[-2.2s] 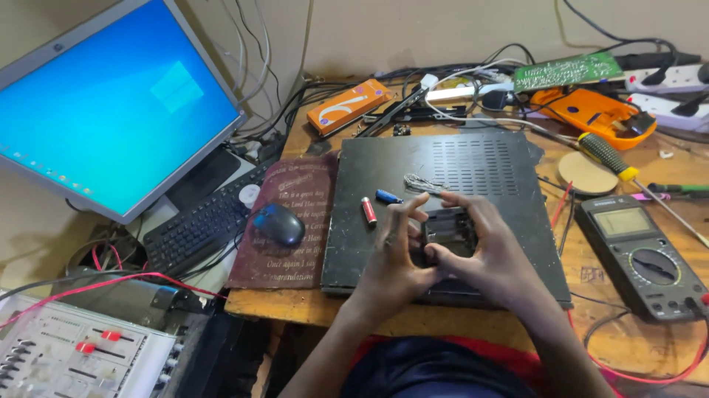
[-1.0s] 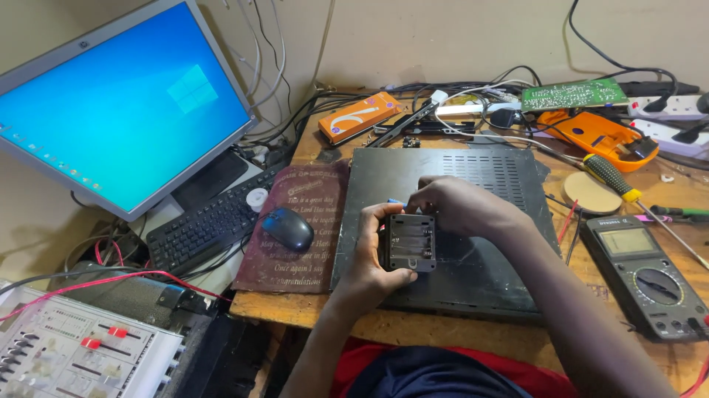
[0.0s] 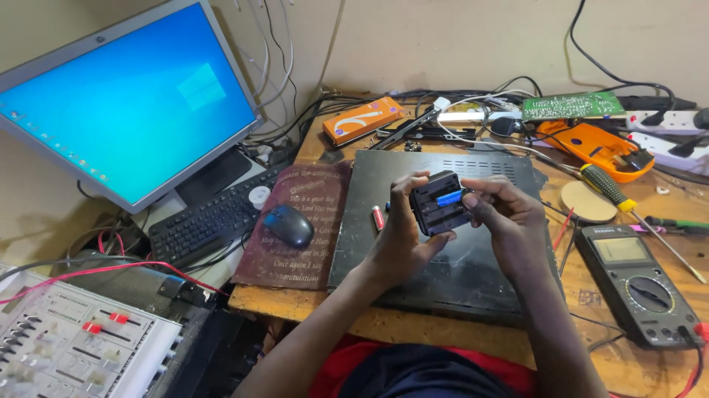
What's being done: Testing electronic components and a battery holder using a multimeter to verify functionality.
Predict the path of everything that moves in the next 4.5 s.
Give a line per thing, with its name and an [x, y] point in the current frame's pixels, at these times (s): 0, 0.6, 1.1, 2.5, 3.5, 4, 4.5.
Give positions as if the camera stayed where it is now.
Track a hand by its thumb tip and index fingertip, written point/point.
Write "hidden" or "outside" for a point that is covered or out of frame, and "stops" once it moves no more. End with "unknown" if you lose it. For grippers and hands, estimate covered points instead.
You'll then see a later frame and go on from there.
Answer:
small black speaker box with battery compartment: [441, 203] [438, 203] [435, 202] [432, 200] [362, 180] [383, 178] [420, 182]
blue battery: [451, 198] [445, 200] [439, 203] [441, 210] [375, 189] [394, 189] [429, 195]
red battery: [378, 218] [378, 218] [378, 218] [378, 218] [378, 218] [429, 200] [450, 175]
left hand: [454, 234]/[425, 180] [453, 234]/[422, 174] [451, 234]/[419, 175] [440, 229]/[428, 180] [369, 195]/[344, 164] [390, 194]/[352, 158] [423, 192]/[395, 150]
right hand: [466, 199]/[465, 184] [455, 203]/[459, 191] [450, 204]/[454, 196] [423, 220]/[453, 192] [393, 208]/[395, 195] [427, 199]/[426, 194] [452, 184]/[451, 155]

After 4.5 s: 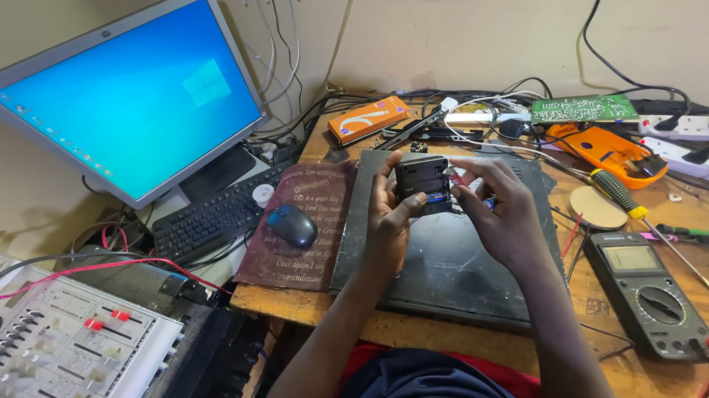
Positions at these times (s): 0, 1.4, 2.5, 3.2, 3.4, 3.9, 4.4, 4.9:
small black speaker box with battery compartment: [423, 186] [417, 195] [416, 179] [416, 192] [421, 196] [426, 195] [423, 199] [429, 221]
blue battery: [432, 199] [424, 208] hidden [424, 209] [427, 210] [432, 209] [427, 213] [429, 227]
red battery: [454, 179] [423, 197] hidden hidden [426, 201] [428, 200] [425, 202] [433, 218]
blue battery: [490, 203] [467, 190] hidden [420, 193] [423, 191] [430, 188] [424, 193] [435, 207]
left hand: [426, 195]/[399, 153] [413, 194]/[394, 164] [416, 192]/[395, 164] [411, 200]/[397, 169] [410, 201]/[402, 169] [409, 198]/[408, 166] [403, 198]/[400, 167] [420, 196]/[417, 185]
right hand: [456, 188]/[455, 159] [451, 204]/[462, 176] [423, 195]/[427, 188] [431, 190]/[430, 187] [445, 182]/[451, 166] [442, 189]/[446, 169] [442, 198]/[442, 176] [453, 206]/[453, 179]

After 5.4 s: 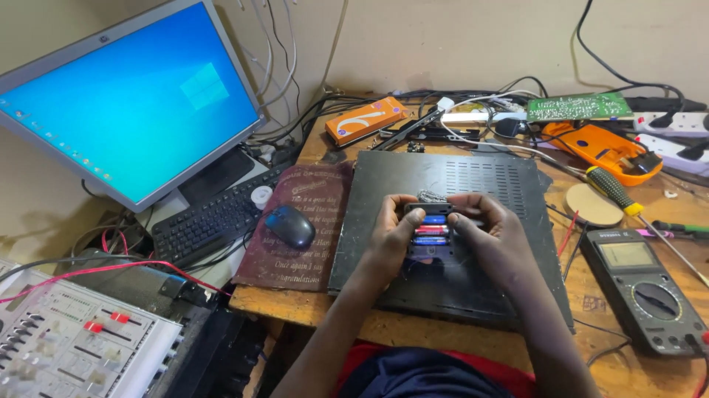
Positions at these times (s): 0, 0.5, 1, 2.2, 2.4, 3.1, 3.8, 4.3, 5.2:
small black speaker box with battery compartment: [430, 231] [438, 235] [447, 242] [449, 234] [449, 234] [449, 234] [458, 237] [426, 220] [428, 237]
blue battery: [430, 240] [438, 246] [447, 251] [449, 245] [449, 245] [449, 245] hidden hidden hidden
red battery: [431, 230] [442, 235] [447, 242] [449, 236] [449, 236] [449, 236] hidden hidden hidden
blue battery: [434, 220] [444, 225] [447, 231] [450, 228] [450, 228] [450, 228] hidden hidden hidden
left hand: [428, 211]/[422, 201] [433, 219]/[427, 203] [431, 233]/[429, 210] [436, 267]/[444, 263] [438, 271]/[443, 270] [444, 252]/[443, 239] [442, 263]/[445, 238] [431, 271]/[413, 242] [428, 280]/[403, 234]
right hand: [449, 219]/[450, 203] [455, 231]/[452, 209] [467, 231]/[461, 214] [457, 268]/[453, 257] [456, 268]/[454, 258] [458, 264]/[454, 255] [440, 250]/[442, 241] [419, 249]/[416, 245] [409, 264]/[409, 261]

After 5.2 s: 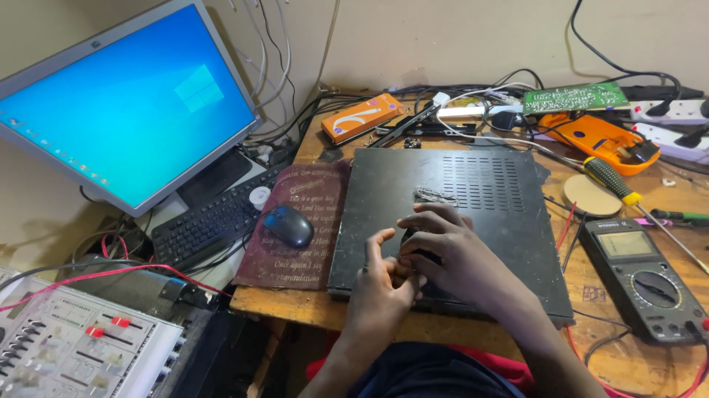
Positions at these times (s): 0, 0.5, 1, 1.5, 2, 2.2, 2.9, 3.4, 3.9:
small black speaker box with battery compartment: [421, 234] [441, 222] stops
left hand: [423, 278]/[396, 233] [427, 251]/[420, 246] [432, 273]/[423, 248] [431, 273]/[450, 271] [437, 255]/[441, 251] stops
right hand: [403, 261]/[403, 259] [429, 270]/[429, 251] [465, 255]/[463, 245] [463, 257]/[462, 253] [465, 256]/[468, 255] [456, 260]/[459, 259] stops

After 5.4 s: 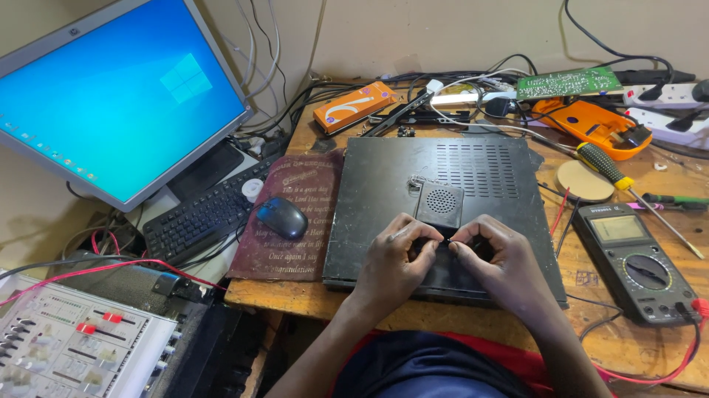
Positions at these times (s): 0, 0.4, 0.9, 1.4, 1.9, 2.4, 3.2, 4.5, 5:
left hand: [432, 242]/[440, 238] [431, 246]/[439, 241] [432, 247]/[437, 242] [434, 249]/[440, 245] [437, 237]/[432, 189] [453, 243]/[454, 167] [436, 250]/[431, 174] [420, 230]/[428, 177] [430, 223]/[427, 176]
right hand: [455, 245]/[455, 244] [453, 247]/[454, 246] [453, 249]/[455, 246] [451, 255]/[455, 254] [475, 245]/[471, 236] [486, 226]/[489, 200] [459, 228]/[475, 190] [465, 226]/[470, 208] [467, 226]/[470, 207]

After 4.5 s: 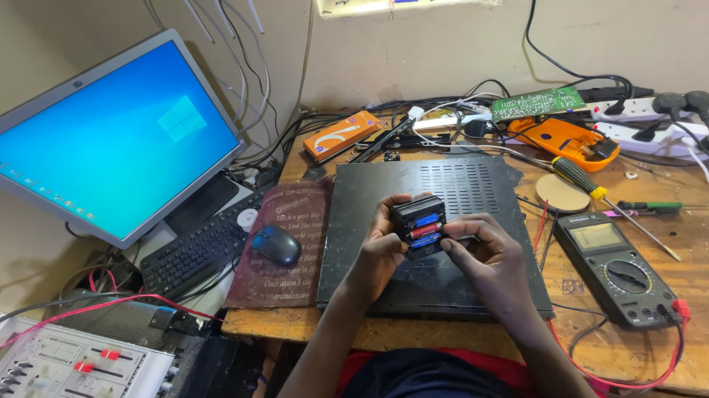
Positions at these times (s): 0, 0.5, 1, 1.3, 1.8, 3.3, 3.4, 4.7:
small black speaker box with battery compartment: [421, 226] [421, 225] [423, 231] [424, 236] [429, 246] [415, 226] [421, 225] [439, 229]
blue battery: [425, 240] [427, 238] [430, 247] [422, 251] [426, 260] hidden hidden hidden
red battery: [424, 230] [425, 228] [425, 235] [433, 238] [432, 244] hidden hidden hidden
blue battery: [424, 220] [424, 217] [425, 225] [431, 228] [440, 235] hidden hidden hidden
small bundle of silver solder wire: [402, 206] [402, 206] [402, 206] [402, 206] [402, 206] [461, 213] [509, 199] [692, 245]
left hand: [403, 250]/[407, 200] [411, 243]/[406, 199] [431, 244]/[417, 201] [431, 234]/[422, 201] [429, 229]/[425, 212] [439, 246]/[401, 198] [444, 246]/[407, 198] [461, 250]/[425, 198]
right hand: [444, 244]/[447, 227] [447, 244]/[449, 226] [446, 244]/[450, 223] [432, 252]/[447, 218] [436, 249]/[449, 219] [469, 220]/[468, 224] [505, 222]/[506, 222] [685, 268]/[686, 276]

